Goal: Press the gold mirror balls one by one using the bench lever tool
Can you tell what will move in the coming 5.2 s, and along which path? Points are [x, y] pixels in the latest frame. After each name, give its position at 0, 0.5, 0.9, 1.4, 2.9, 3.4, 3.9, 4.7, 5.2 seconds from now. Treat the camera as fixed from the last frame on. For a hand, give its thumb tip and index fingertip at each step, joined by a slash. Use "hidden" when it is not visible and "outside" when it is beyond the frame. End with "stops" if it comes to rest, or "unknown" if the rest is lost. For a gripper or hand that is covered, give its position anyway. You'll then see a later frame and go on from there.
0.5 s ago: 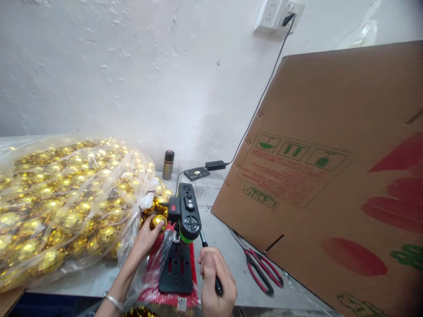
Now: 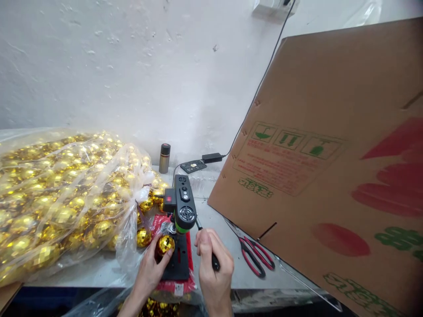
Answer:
black-handled press lever: [208, 246] [207, 247] [207, 250] [202, 256] [206, 254] [204, 252] [206, 249] stops
gold mirror ball: [165, 246] [171, 251] [176, 249] [176, 251] [177, 250] hidden hidden hidden hidden
gold mirror ball: hidden [155, 220] [155, 220] [155, 220] [155, 220] [155, 220] [155, 219] [173, 247] [176, 251]
left hand: [168, 247]/[162, 234] [172, 257]/[169, 239] [177, 257]/[175, 238] [177, 260]/[177, 240] [176, 262]/[177, 239] [158, 242]/[163, 229] [159, 224]/[158, 211] [176, 253]/[170, 236] [176, 256]/[174, 240]
right hand: [205, 234]/[197, 256] [203, 240]/[196, 260] [203, 244]/[195, 261] [206, 261]/[190, 274] [205, 249]/[195, 269] [201, 247]/[193, 269] [204, 241]/[196, 263] [206, 236]/[198, 258] [205, 240]/[196, 258]

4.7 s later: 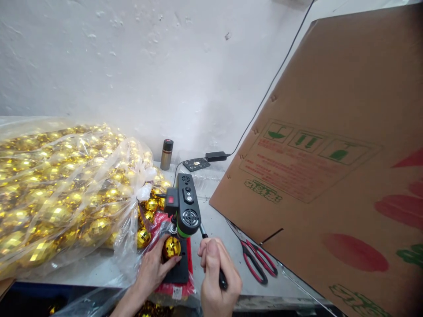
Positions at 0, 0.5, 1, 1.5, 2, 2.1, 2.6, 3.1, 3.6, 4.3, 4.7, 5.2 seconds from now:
black-handled press lever: [213, 256] [212, 258] [205, 264] [203, 265] [200, 265] [204, 263] [205, 260] [206, 262] [212, 255] [211, 257] [212, 258] [205, 265]
gold mirror ball: hidden hidden hidden hidden hidden hidden hidden [153, 219] [153, 239] [169, 251] [173, 252] [174, 253]
left hand: [174, 254]/[169, 236] [174, 256]/[173, 240] [174, 257]/[174, 242] [175, 258]/[174, 241] [176, 257]/[175, 240] [175, 259]/[175, 240] [155, 235]/[162, 225] [154, 225]/[156, 213] [156, 238]/[152, 227] [171, 258]/[174, 241] [179, 256]/[176, 242] [176, 259]/[175, 243]
right hand: [210, 244]/[200, 269] [209, 249]/[198, 268] [207, 268]/[191, 283] [206, 270]/[190, 283] [202, 273]/[188, 286] [205, 262]/[193, 281] [204, 256]/[195, 280] [203, 258]/[194, 280] [209, 245]/[200, 269] [210, 250]/[200, 271] [209, 251]/[198, 271] [207, 270]/[190, 284]

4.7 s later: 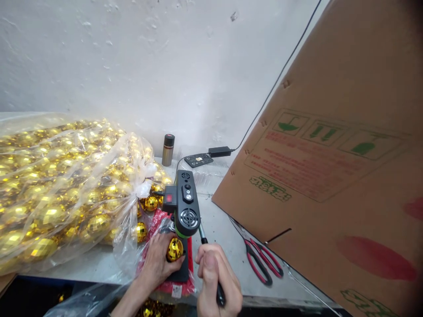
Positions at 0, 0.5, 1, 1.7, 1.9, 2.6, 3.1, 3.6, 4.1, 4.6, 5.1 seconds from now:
black-handled press lever: [211, 262] [205, 270] [205, 269] [198, 266] [210, 257] [207, 260] [214, 254] [211, 258] [211, 262] [206, 270] [207, 270]
gold mirror ball: [140, 232] [140, 232] [140, 232] [140, 232] [140, 232] [140, 229] [157, 241] [170, 247] [174, 248] stops
left hand: [179, 253]/[176, 239] [176, 256]/[175, 239] [177, 255]/[176, 241] [179, 252]/[176, 235] [177, 254]/[176, 237] [140, 230]/[140, 218] [159, 239]/[161, 226] [172, 253]/[171, 234] [178, 256]/[178, 237] [178, 256]/[178, 240] [178, 256]/[178, 241]
right hand: [208, 253]/[196, 275] [206, 273]/[188, 285] [204, 274]/[188, 285] [197, 275]/[184, 282] [207, 258]/[193, 273] [203, 261]/[192, 284] [208, 246]/[197, 272] [207, 252]/[196, 272] [207, 254]/[197, 277] [207, 272]/[189, 285] [205, 275]/[189, 286]

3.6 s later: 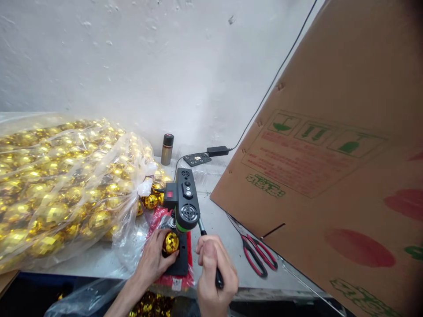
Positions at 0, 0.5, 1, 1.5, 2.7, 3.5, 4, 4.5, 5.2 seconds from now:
black-handled press lever: [210, 252] [210, 256] [205, 264] [206, 264] [212, 255] [221, 250] [221, 250] [217, 252] [216, 250]
left hand: [172, 249]/[171, 231] [178, 252]/[178, 234] [178, 253]/[178, 236] [178, 252]/[177, 238] [179, 251]/[178, 234] outside [149, 238]/[158, 233] [160, 207]/[162, 197] [164, 242]/[162, 231]
right hand: [207, 244]/[196, 263] [207, 246]/[197, 267] [207, 263]/[189, 277] [204, 266]/[190, 278] [206, 251]/[196, 270] unknown

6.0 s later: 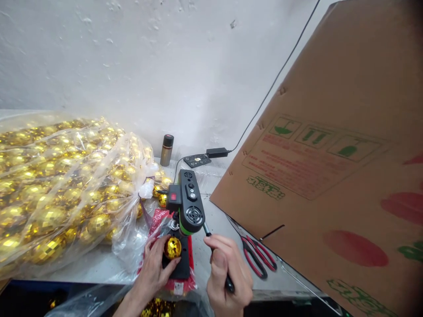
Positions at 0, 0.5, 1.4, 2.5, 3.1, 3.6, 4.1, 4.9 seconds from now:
black-handled press lever: [217, 256] [212, 264] [209, 266] [207, 260] [212, 256] [211, 255] [216, 253] [213, 260]
gold mirror ball: hidden hidden hidden hidden hidden [149, 212] [167, 241] [175, 246]
left hand: [174, 255]/[171, 237] [177, 257]/[177, 237] [177, 257]/[176, 236] [178, 253]/[177, 235] [135, 214]/[141, 206] [156, 211]/[154, 204] [170, 245]/[166, 230] [177, 255]/[177, 240]
right hand: [216, 251]/[202, 246] [213, 262]/[197, 264] [211, 266]/[196, 279] [209, 259]/[197, 275] [210, 250]/[203, 273] [212, 251]/[203, 272] [217, 239]/[206, 261] [213, 250]/[204, 271]

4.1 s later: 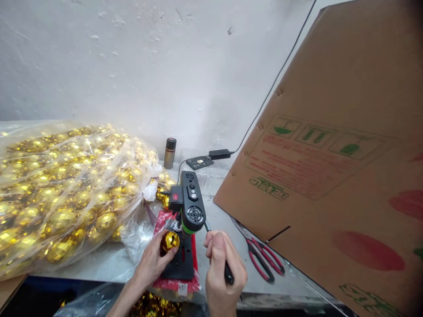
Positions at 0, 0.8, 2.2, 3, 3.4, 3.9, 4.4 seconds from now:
black-handled press lever: [218, 253] [216, 256] [209, 263] [214, 257] [213, 257] [218, 251] [217, 254]
gold mirror ball: [171, 242] [178, 248] [180, 248] [170, 283] hidden hidden hidden
gold mirror ball: hidden hidden [166, 203] [166, 203] [165, 217] [163, 239] [174, 246]
left hand: [174, 246]/[170, 231] [181, 256]/[180, 242] [181, 258]/[182, 239] [170, 265]/[169, 235] unknown
right hand: [216, 237]/[206, 259] [213, 248]/[204, 268] [212, 266]/[198, 277] [215, 244]/[203, 261] [214, 249]/[203, 269] [217, 233]/[207, 259] [216, 239]/[204, 260]

